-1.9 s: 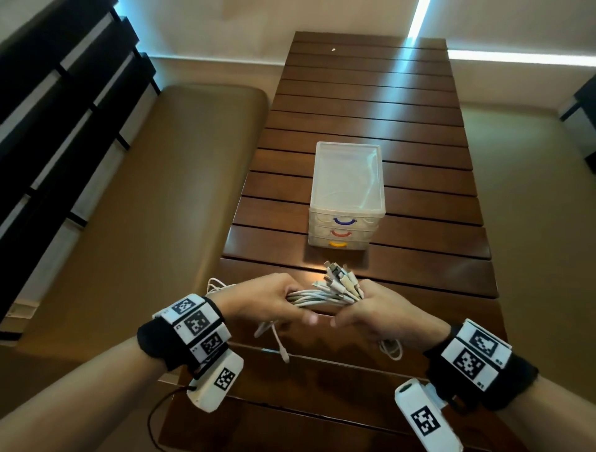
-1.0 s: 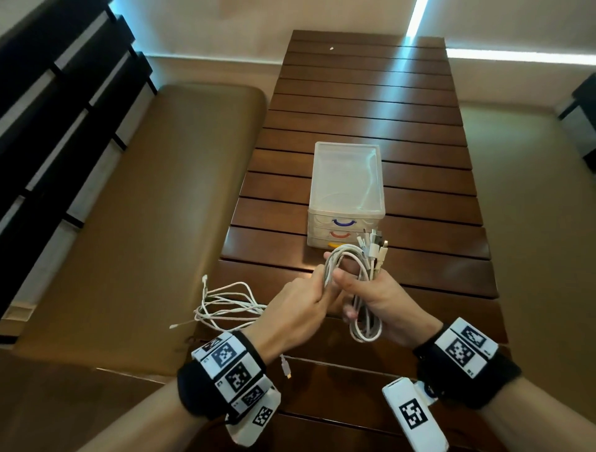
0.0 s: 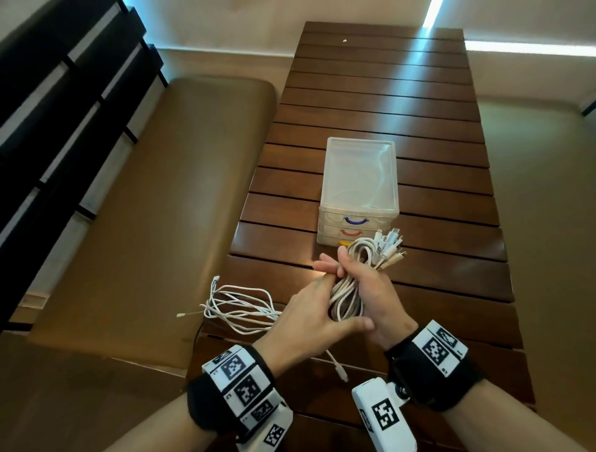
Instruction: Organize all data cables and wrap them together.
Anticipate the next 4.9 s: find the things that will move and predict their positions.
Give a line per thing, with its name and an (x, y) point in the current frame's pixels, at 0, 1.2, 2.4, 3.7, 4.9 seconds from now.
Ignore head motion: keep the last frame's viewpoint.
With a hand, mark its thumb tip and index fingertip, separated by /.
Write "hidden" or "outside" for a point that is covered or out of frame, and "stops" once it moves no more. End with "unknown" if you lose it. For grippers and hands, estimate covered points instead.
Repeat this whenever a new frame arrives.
bundle of white data cables: (352, 280) (369, 283) (372, 278) (373, 290) (314, 324)
left hand: (377, 325)/(356, 277) (370, 334)/(354, 338) (279, 327)/(259, 331) (354, 327)/(353, 325) (292, 325)/(263, 319)
right hand: (340, 249)/(322, 262) (344, 248)/(364, 292) (346, 256)/(369, 274) (352, 270)/(374, 289) (303, 350)/(312, 337)

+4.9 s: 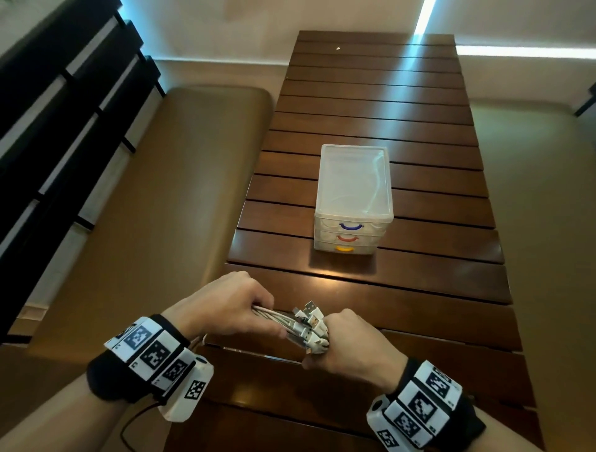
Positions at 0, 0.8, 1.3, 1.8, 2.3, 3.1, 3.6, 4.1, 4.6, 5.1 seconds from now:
bundle of white data cables: (311, 331) (337, 334) (334, 343) (343, 348) (332, 316) (335, 323) (367, 313) (351, 318) (346, 322) (346, 328)
left hand: (288, 332)/(259, 327) (314, 328)/(294, 324) (322, 312)/(311, 317) (330, 317)/(319, 311) (354, 370)/(347, 361) (331, 408)/(311, 379) (316, 315)/(307, 312) (312, 287)/(319, 291) (337, 295)/(340, 327) (344, 312)/(336, 340)
right hand: (301, 358)/(310, 344) (310, 313)/(305, 320) (317, 315)/(290, 315) (310, 341)/(312, 337) (307, 304)/(305, 316) (304, 318)/(321, 333) (329, 309)/(321, 315) (331, 294)/(320, 293) (333, 292)/(314, 286) (330, 294)/(312, 294)

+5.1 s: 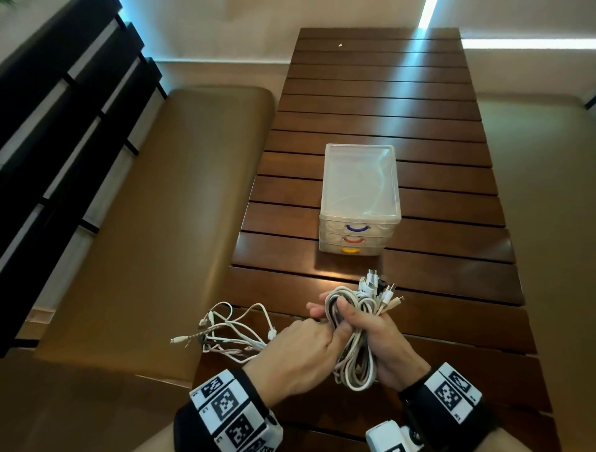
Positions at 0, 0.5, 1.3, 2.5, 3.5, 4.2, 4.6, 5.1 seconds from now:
bundle of white data cables: (355, 334) (344, 320) (345, 317) (337, 299) (372, 301) (380, 290) (366, 310) (353, 321)
left hand: (352, 318)/(344, 345) (374, 359)/(368, 332) (367, 364)/(356, 349) (216, 323)/(190, 331) (356, 354)/(364, 323) (316, 318)/(291, 324) (335, 354)/(310, 333) (342, 281)/(330, 283)
right hand: (337, 299)/(319, 299) (320, 310)/(316, 300) (313, 304)/(325, 306) (310, 272)/(326, 281) (348, 268)/(362, 282) (354, 255)/(367, 267) (330, 288)/(350, 292) (336, 273)/(314, 288)

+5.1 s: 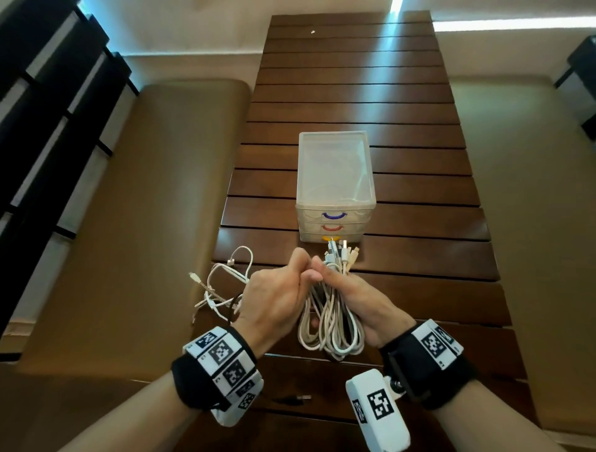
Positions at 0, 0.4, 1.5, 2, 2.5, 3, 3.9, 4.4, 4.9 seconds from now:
bundle of white data cables: (331, 308) (325, 315) (316, 334) (314, 313) (311, 318) (321, 335) (352, 326) (363, 303) (349, 311)
left hand: (316, 268)/(307, 271) (312, 269)/(313, 256) (291, 275)/(291, 264) (333, 335)/(331, 316) (338, 369)/(337, 342) (353, 389)/(347, 351) (304, 311)/(318, 290) (244, 310)/(217, 312) (262, 325)/(270, 248)
right hand: (311, 261)/(292, 278) (310, 261)/(283, 279) (284, 334)/(282, 321) (291, 307)/(284, 277) (283, 321)/(278, 299) (292, 343)/(273, 326) (316, 333)/(326, 332) (332, 312)/(343, 307) (323, 327)/(335, 321)

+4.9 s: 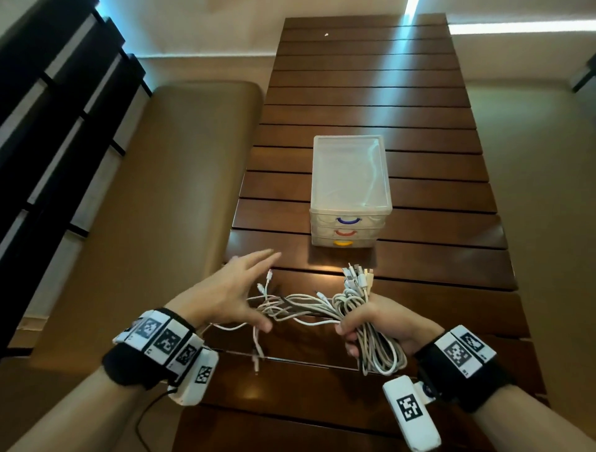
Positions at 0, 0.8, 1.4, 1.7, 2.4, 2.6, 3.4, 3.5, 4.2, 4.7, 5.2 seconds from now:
bundle of white data cables: (363, 319) (376, 311) (359, 312) (356, 312) (356, 305) (361, 300) (343, 303) (343, 305) (350, 299) (358, 290) (362, 302)
left hand: (274, 330)/(282, 252) (342, 275)/(339, 297) (335, 253)/(350, 279) (342, 251)/(348, 272) (329, 248)/(328, 257) (361, 291)/(325, 252) (354, 361)/(350, 340) (354, 360)/(351, 344) (352, 368)/(352, 329) (309, 345)/(287, 350) (337, 366)/(348, 311)
right hand: (337, 334)/(350, 329) (345, 305)/(348, 306) (340, 304)/(328, 291) (341, 305)/(322, 287) (334, 298)/(330, 284) (341, 286)/(327, 269) (319, 296)/(327, 295) (322, 299)/(325, 293) (325, 293)/(328, 282) (334, 285)/(338, 275) (335, 296)/(328, 278)

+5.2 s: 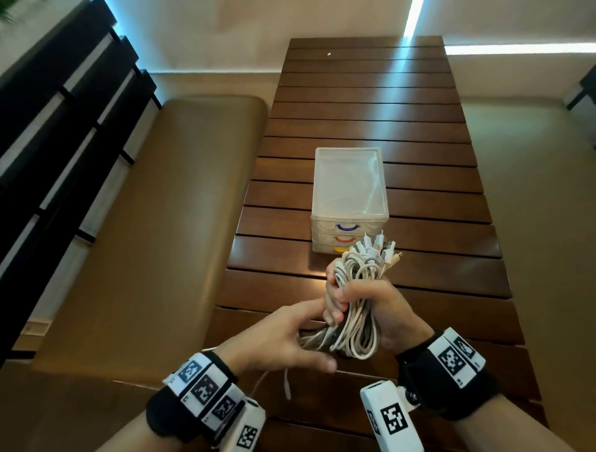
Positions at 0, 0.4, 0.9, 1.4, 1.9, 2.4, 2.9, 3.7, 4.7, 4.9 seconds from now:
bundle of white data cables: (359, 302) (367, 305) (350, 322) (353, 328) (351, 332) (348, 345) (345, 319) (341, 287) (351, 293) (354, 297)
left hand: (335, 364)/(346, 313) (322, 362)/(298, 360) (332, 356)/(326, 332) (346, 359)/(313, 331) (343, 356)/(331, 282) (325, 365)/(340, 282) (317, 330)/(346, 255) (319, 299)/(315, 243) (287, 226)/(293, 242) (319, 299)/(334, 244)
right hand: (333, 294)/(327, 278) (340, 302)/(339, 289) (325, 331)/(313, 314) (328, 332)/(297, 301) (328, 344)/(312, 339) (319, 353)/(308, 356) (322, 332)/(319, 321) (319, 300)/(315, 288) (329, 304)/(333, 292) (330, 311)/(330, 299)

